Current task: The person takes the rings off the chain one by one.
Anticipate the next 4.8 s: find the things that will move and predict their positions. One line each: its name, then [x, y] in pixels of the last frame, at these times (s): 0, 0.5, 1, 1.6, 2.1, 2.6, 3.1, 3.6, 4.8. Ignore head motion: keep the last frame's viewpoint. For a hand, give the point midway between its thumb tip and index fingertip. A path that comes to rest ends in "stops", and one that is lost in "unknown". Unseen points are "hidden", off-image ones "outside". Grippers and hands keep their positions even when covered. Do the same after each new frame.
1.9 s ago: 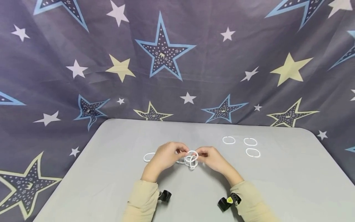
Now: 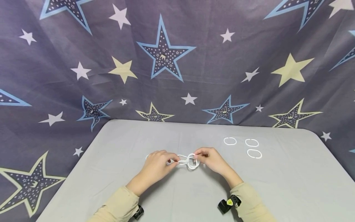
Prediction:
white plastic ring chain: [180, 159] [178, 159] [176, 160] [178, 159] [183, 159] [185, 159] [189, 161] [186, 160] [179, 159]
white plastic C-ring: [183, 162] [181, 154] [190, 141] [197, 136] [206, 135] [212, 137] stops
left hand: [175, 161] [175, 152] [185, 138] [192, 133] [202, 131] [208, 134] [212, 134] [208, 131] [190, 155]

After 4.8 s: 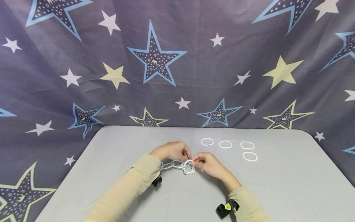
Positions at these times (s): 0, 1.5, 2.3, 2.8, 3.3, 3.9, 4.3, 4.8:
white plastic C-ring: [189, 166] [189, 166] [190, 161] [189, 162] [190, 161] stops
left hand: [185, 160] [184, 161] [178, 155] [176, 154] stops

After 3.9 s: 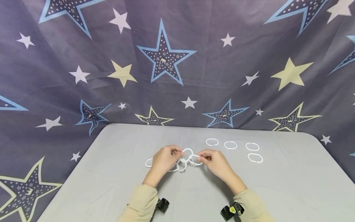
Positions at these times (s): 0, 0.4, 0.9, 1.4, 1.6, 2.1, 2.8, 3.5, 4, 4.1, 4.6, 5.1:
white plastic C-ring: [196, 160] [196, 159] [195, 158] [194, 157] [193, 157] [193, 157] [193, 156] [195, 154] [206, 155] [209, 155] [220, 151] [229, 153]
right hand: [193, 157] [193, 156] [193, 156] [192, 155] [192, 155] [191, 155] [191, 155] [194, 152] [203, 151] [206, 151] [217, 147] [227, 148]

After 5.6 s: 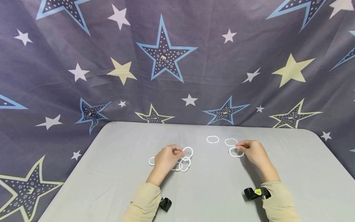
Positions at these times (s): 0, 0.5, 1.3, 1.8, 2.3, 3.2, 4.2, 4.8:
right hand: [233, 146] [233, 148] [231, 146] [215, 147] [199, 154] [181, 155] [179, 158] [179, 157]

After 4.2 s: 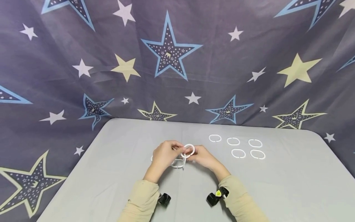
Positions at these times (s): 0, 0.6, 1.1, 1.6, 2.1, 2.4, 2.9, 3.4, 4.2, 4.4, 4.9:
white plastic C-ring: [188, 150] [184, 151] [181, 156] [184, 160] [183, 159] [183, 160] [182, 162] [182, 154] [184, 139] [187, 137] [191, 140]
left hand: [181, 147] [178, 148] [175, 154] [178, 160] [177, 159] [177, 161] [176, 160] [176, 151] [180, 134] [182, 133] [188, 135]

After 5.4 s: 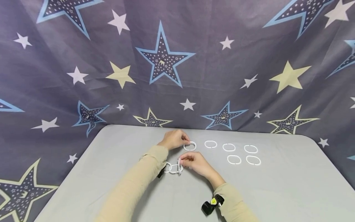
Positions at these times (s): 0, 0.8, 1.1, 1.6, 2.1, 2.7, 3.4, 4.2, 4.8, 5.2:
left hand: [187, 142] [184, 142] [179, 142] [171, 153] [169, 171] [169, 173] [171, 168] [171, 164] stops

